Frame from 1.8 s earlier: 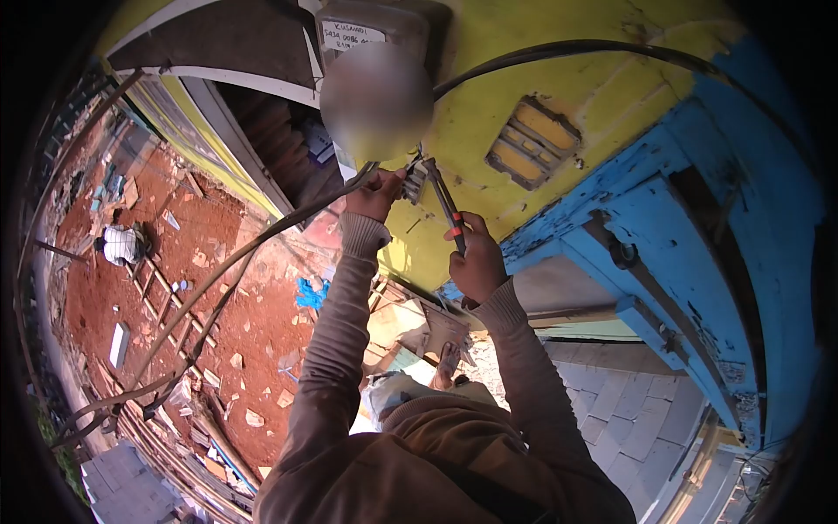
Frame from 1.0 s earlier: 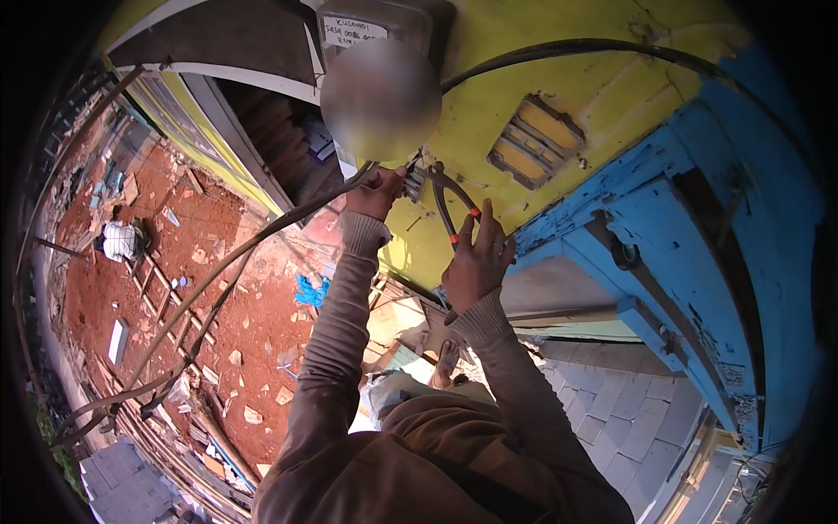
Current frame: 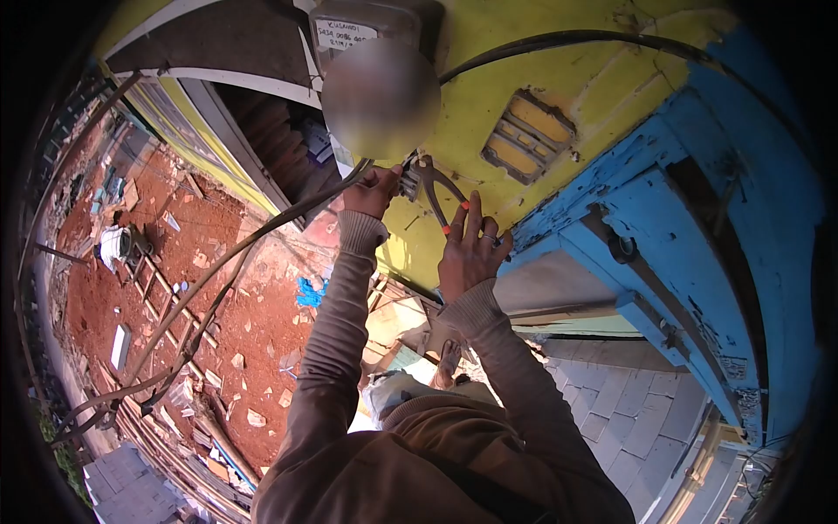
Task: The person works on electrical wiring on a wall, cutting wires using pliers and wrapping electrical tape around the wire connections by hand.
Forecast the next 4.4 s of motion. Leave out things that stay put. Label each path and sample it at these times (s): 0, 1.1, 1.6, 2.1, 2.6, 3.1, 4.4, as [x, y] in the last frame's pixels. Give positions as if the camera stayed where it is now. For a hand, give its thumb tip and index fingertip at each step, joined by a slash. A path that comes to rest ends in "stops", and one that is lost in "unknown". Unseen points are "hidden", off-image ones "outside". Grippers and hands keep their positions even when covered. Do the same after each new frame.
right hand: [459, 238]/[471, 207] [438, 263]/[428, 233] [451, 244]/[460, 217] [443, 256]/[439, 246] [443, 267]/[432, 240] [447, 237]/[468, 211] [458, 240]/[470, 209]

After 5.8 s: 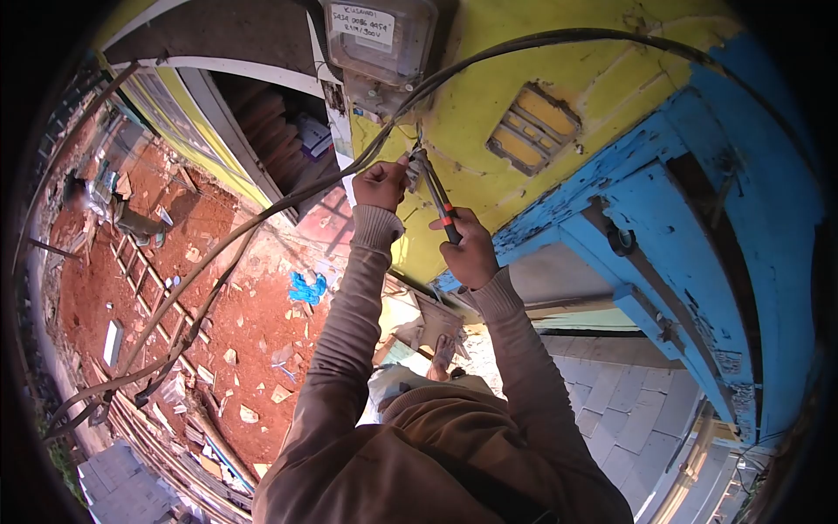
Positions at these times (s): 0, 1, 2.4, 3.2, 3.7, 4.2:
right hand: [447, 246]/[438, 222] [463, 237]/[469, 205] [442, 257]/[423, 234] [464, 226]/[475, 194] [469, 234]/[471, 204] [465, 230]/[475, 206]

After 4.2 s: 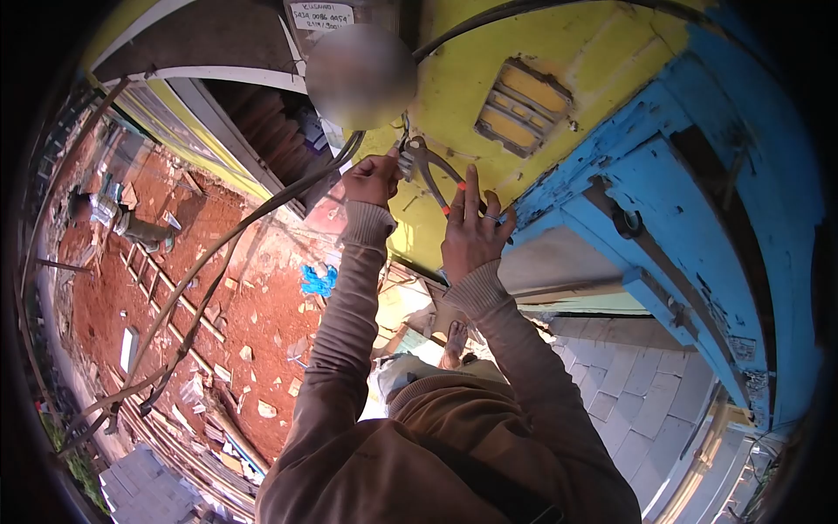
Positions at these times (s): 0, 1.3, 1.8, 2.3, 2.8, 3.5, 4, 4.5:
black pliers with orange-banded handles: [443, 185] [444, 187] [444, 215] [434, 199] [433, 198] [439, 197] [435, 191] [426, 194]
left hand: [393, 150]/[395, 165] [393, 151]/[393, 167] [392, 150]/[394, 166] [389, 154]/[392, 167] [390, 156]/[395, 168] [389, 160]/[389, 156] [402, 168]/[396, 160] [402, 169]/[399, 166]
right hand: [460, 218]/[469, 193] [461, 209]/[471, 207] [439, 236]/[438, 234] [438, 227]/[422, 209] [438, 219]/[418, 212] [436, 227]/[432, 213] [439, 234]/[451, 193] [433, 233]/[440, 194]

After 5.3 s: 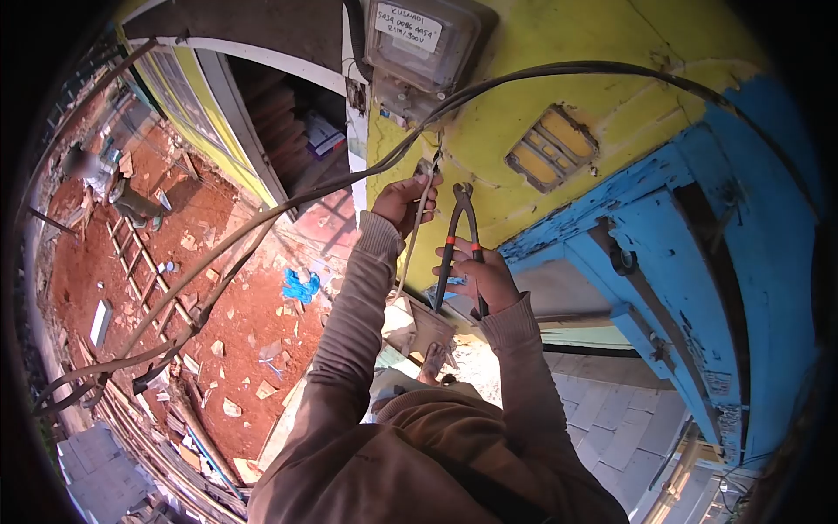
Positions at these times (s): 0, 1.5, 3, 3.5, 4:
black pliers with orange-banded handles: [462, 237] [467, 203] stops
thin white electrical wire: [419, 216] [458, 212] [450, 202] [439, 224] [444, 224]
left hand: [421, 177]/[437, 182] [459, 195]/[464, 192] [451, 196]/[453, 193] [420, 158]/[431, 160] [434, 163]/[438, 153]
right hand: [459, 267]/[451, 242] [467, 240]/[483, 193] [474, 251]/[468, 201] stops

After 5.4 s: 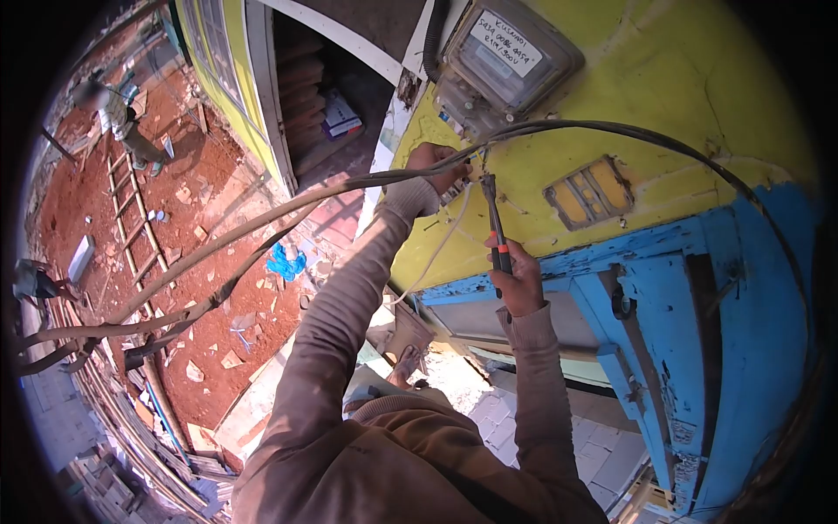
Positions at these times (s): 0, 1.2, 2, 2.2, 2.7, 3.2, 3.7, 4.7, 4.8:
black pliers with orange-banded handles: [496, 228] [478, 244] hidden hidden hidden [651, 375] stops
roll of black electrical tape: [623, 308] [623, 308] [623, 308] [623, 308] [623, 308] [624, 311] [603, 318] [546, 335] [550, 338]
left hand: [467, 171]/[460, 168] [440, 170]/[439, 163] [468, 312]/[467, 296] [575, 332]/[601, 314] [603, 310]/[618, 291] [613, 322]/[629, 303] [610, 315]/[625, 304] [544, 319]/[560, 309] [546, 321]/[562, 312]
right hand: [495, 276]/[490, 246] [462, 281]/[466, 261] [637, 388]/[658, 376] [640, 378]/[655, 369] [642, 381]/[655, 370] [645, 383]/[660, 371] [621, 319]/[629, 300] [540, 357]/[547, 347] [545, 360]/[552, 353]

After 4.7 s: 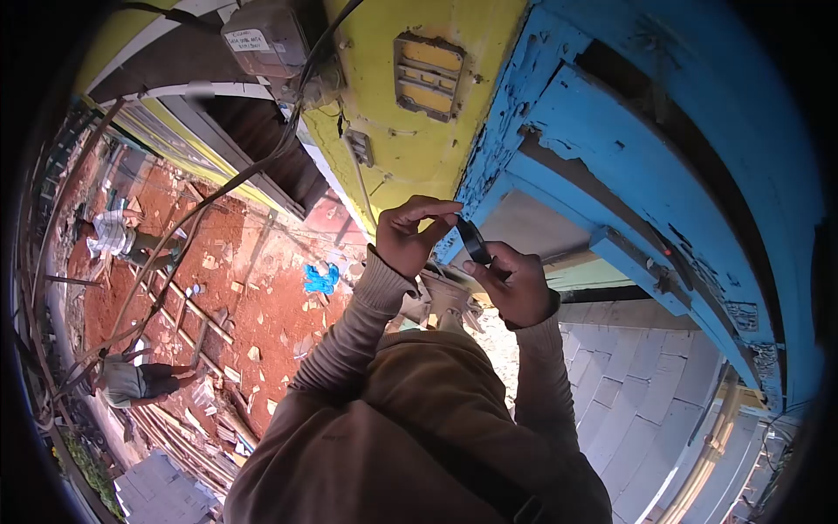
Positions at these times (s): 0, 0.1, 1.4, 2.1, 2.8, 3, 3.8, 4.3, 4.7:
black pliers with orange-banded handles: [663, 248] [663, 248] [674, 257] [651, 278] [621, 301] [510, 299] [347, 323] [300, 358] [265, 379]
roll of black electrical tape: [473, 241] [477, 243] [484, 257] [482, 262] [481, 263] [508, 271] [340, 296] [303, 365] [301, 377]
left hand: [450, 224]/[460, 206] [453, 226]/[463, 208] [481, 343]/[463, 202] [599, 464]/[664, 395] [512, 309]/[507, 267] [501, 255]/[511, 265] [313, 275]/[332, 292] [284, 373]/[293, 357] [284, 389]/[289, 382]
right hand: [470, 268]/[480, 254] [475, 270]/[486, 259] [660, 262]/[686, 263] [672, 269]/[681, 257] [637, 358]/[639, 347] [537, 348]/[531, 338] [388, 308]/[371, 326] [286, 304]/[292, 308] [242, 342]/[248, 342]

